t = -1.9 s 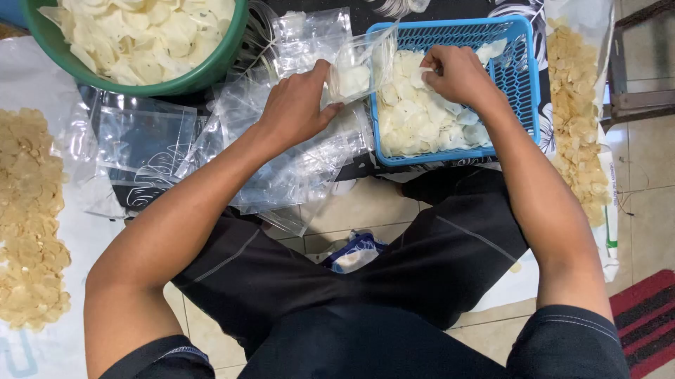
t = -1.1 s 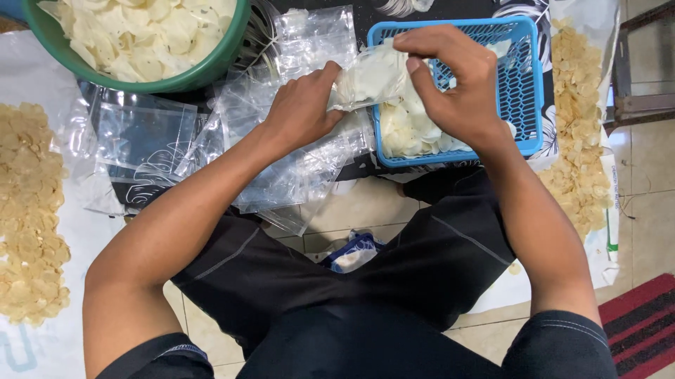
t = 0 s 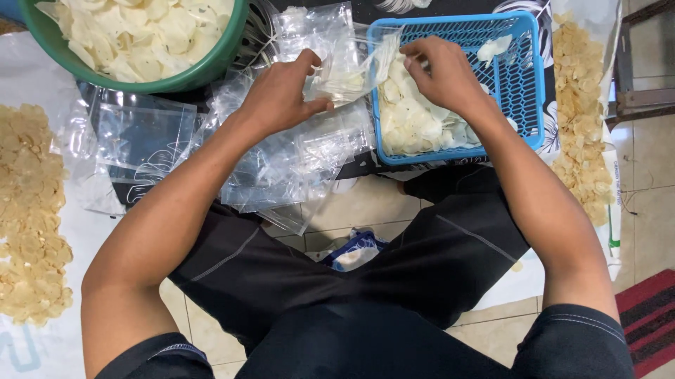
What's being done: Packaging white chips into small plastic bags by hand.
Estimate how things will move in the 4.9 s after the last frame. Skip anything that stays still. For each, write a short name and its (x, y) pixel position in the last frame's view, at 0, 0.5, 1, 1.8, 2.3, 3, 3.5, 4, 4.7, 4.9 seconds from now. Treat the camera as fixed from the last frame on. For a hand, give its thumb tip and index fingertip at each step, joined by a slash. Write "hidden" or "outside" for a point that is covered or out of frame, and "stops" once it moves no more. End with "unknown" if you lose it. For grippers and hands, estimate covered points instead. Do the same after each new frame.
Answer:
small clear plastic bag with white chips: (350, 72) (306, 52) (303, 32) (349, 74) (344, 71) (348, 91) (345, 72) (347, 73) (341, 54) (348, 62)
left hand: (328, 108)/(314, 64) (297, 89)/(276, 61) (302, 74)/(279, 55) (335, 101)/(318, 79) (339, 100)/(315, 79) (346, 133)/(355, 25) (345, 115)/(340, 44) (346, 111)/(338, 49) (345, 98)/(326, 57) (348, 101)/(329, 58)
right hand: (410, 62)/(408, 53) (348, 88)/(354, 84) (340, 85)/(339, 55) (374, 67)/(378, 16) (366, 73)/(365, 51) (358, 97)/(349, 81) (416, 46)/(418, 26) (397, 102)/(400, 72) (412, 73)/(415, 64) (413, 70)/(414, 62)

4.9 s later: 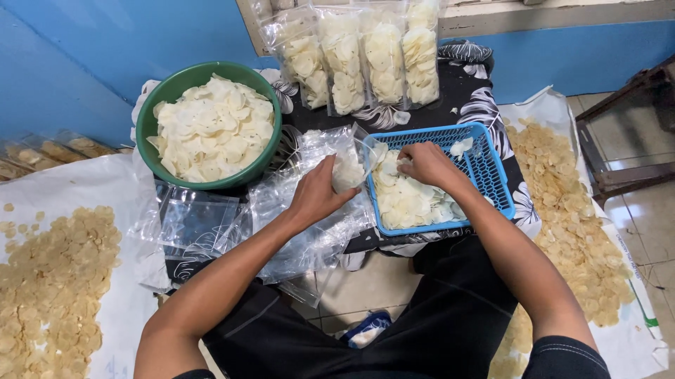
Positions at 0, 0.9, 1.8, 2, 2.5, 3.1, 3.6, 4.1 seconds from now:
right hand: (403, 167)/(403, 161) (381, 149)/(381, 130) (399, 128)/(394, 115) (400, 166)/(401, 151) (399, 189)/(401, 180) (399, 172)/(400, 173) (392, 183)/(394, 180) (385, 184)/(387, 183)

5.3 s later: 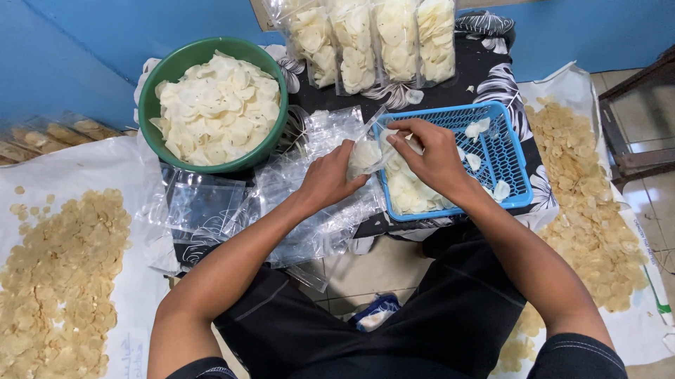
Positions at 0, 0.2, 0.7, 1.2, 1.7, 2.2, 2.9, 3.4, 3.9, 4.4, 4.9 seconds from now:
small clear plastic bag with white chips: (367, 152) (370, 151) (369, 149) (356, 140) (364, 151) (366, 153) (367, 155) (344, 129) (359, 148) stops
left hand: (361, 178)/(353, 152) (363, 179)/(356, 151) (361, 174)/(352, 148) (356, 171)/(341, 149) (358, 175)/(348, 151) (361, 177)/(346, 152) (357, 179)/(349, 153) (353, 156)/(330, 138) (353, 175)/(338, 156) stops
right hand: (393, 136)/(388, 128) (391, 119)/(390, 120) (383, 122)/(389, 108) (404, 173)/(405, 154) (403, 167)/(398, 158) (422, 109)/(427, 90) (392, 130)/(390, 130) (405, 120)/(402, 114) (399, 177)/(400, 165) (402, 178)/(398, 166) (399, 187)/(398, 182)

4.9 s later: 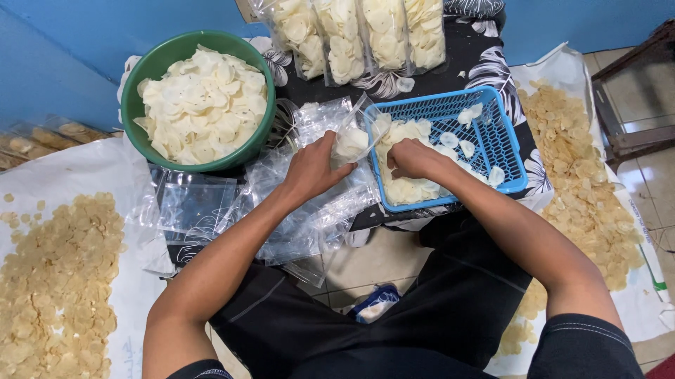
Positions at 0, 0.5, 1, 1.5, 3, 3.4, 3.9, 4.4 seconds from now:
small clear plastic bag with white chips: (355, 138) (356, 138) (354, 141) (359, 145) (338, 137) (339, 128) (361, 144) (363, 146)
pinch of white chips: hidden hidden (405, 98) (379, 130) hidden hidden hidden hidden
left hand: (350, 165)/(334, 146) (349, 166)/(334, 146) (346, 172)/(335, 140) (349, 173)/(342, 141) (340, 158)/(326, 117) (338, 156)/(322, 127) (342, 174)/(338, 139) (347, 171)/(333, 149)
right hand: (395, 175)/(394, 170) (408, 144)/(406, 142) (411, 106)/(417, 95) (382, 126)/(385, 120) (421, 101)/(391, 109) (392, 119)/(394, 122) (396, 146)/(384, 124) (378, 130)/(383, 127)

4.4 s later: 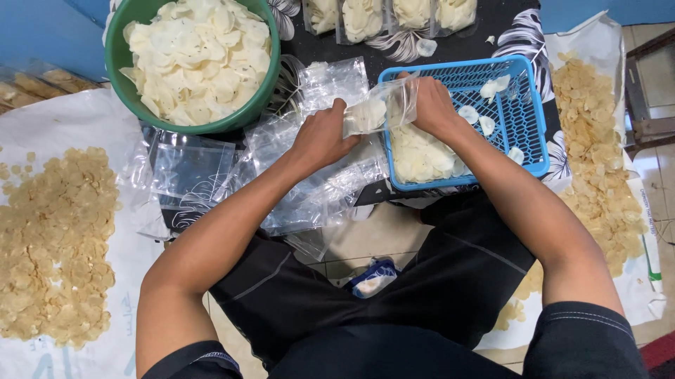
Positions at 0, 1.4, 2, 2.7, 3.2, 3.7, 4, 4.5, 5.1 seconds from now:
small clear plastic bag with white chips: (376, 111) (377, 106) (382, 97) (359, 95) (370, 100) (374, 103) stops
left hand: (356, 137)/(342, 112) (363, 136)/(344, 118) (365, 131)/(347, 113) (355, 136)/(336, 118) (368, 129)/(342, 118) stops
right hand: (394, 93)/(398, 89) (408, 82)/(420, 92) (426, 64)/(419, 66) (430, 111)/(430, 81) (423, 102)/(423, 95) (413, 75)/(421, 68) (393, 81)/(405, 71) (421, 98)/(423, 92) (410, 113)/(413, 97)

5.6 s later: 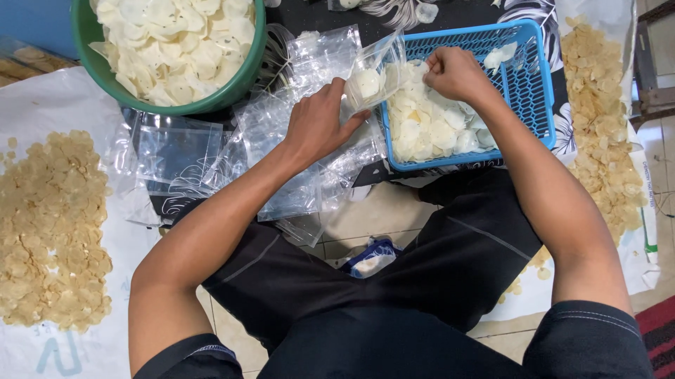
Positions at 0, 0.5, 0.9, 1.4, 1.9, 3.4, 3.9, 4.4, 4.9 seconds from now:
pinch of white chips: hidden hidden (436, 18) (400, 50) hidden hidden hidden hidden hidden
right hand: (429, 79)/(431, 75) (430, 64)/(432, 57) (455, 16)/(458, 13) (410, 50)/(411, 50) (423, 44)/(426, 44) (400, 48)/(399, 35) (398, 50)/(396, 38) (417, 105)/(423, 70) (412, 100)/(411, 92)

